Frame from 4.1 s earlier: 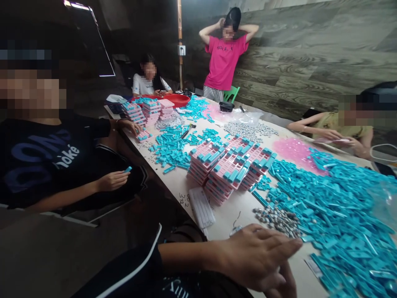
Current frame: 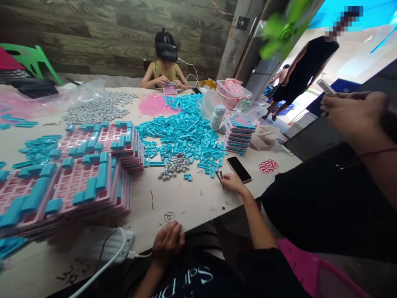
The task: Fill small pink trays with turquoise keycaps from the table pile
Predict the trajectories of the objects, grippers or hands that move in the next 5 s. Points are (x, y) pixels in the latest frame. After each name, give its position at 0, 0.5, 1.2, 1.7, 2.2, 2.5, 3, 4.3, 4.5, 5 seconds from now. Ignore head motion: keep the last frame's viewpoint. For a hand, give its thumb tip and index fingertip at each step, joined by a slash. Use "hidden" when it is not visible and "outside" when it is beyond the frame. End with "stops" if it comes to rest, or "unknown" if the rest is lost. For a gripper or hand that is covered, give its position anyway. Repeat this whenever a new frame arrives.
small metal tweezers: (220, 179) (228, 179) (235, 177) stops
pink tray with turquoise keycaps: (81, 184) (81, 184) (81, 184) (81, 184) (81, 182) (83, 182) (194, 216) (189, 205) stops
left hand: (180, 231)/(181, 225) (182, 232)/(183, 227) (176, 238)/(177, 229) (157, 242)/(158, 234) (112, 196)/(95, 186) (110, 196)/(91, 185) (192, 245)/(196, 231) (182, 208)/(174, 194) stops
right hand: (222, 178)/(223, 181) (231, 180)/(230, 179) (236, 182)/(234, 178) (235, 181)/(235, 177) (231, 189)/(228, 184) (230, 188)/(227, 184) (229, 189)/(226, 185) (182, 197)/(177, 195) (181, 197)/(176, 196) (181, 198)/(180, 197)

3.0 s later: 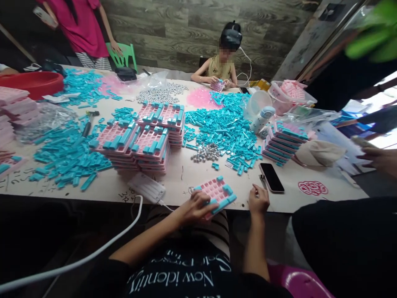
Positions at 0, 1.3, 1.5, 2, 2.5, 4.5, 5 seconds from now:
pink tray with turquoise keycaps: (215, 195) (211, 188) (211, 188) (211, 189) (208, 183) hidden hidden
left hand: (208, 216)/(215, 206) (205, 187)/(201, 174) (205, 187)/(201, 174) (205, 187)/(202, 174) (200, 183)/(196, 171) unknown
right hand: (255, 189)/(252, 185) (207, 179)/(203, 176) (206, 179)/(202, 176) (206, 179)/(205, 178) (208, 168)/(206, 162) (192, 103)/(194, 102) (197, 96)/(199, 96)

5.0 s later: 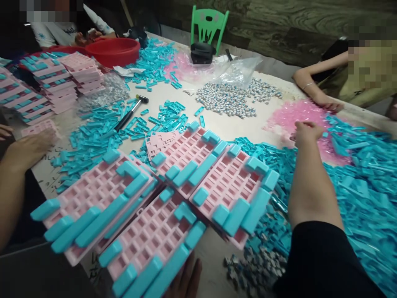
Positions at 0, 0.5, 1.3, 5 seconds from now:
handful of small pink pieces: (306, 129) (330, 206) (194, 269) outside
right hand: (299, 122)/(302, 121) (304, 190)/(300, 189) (190, 257)/(191, 246) unknown

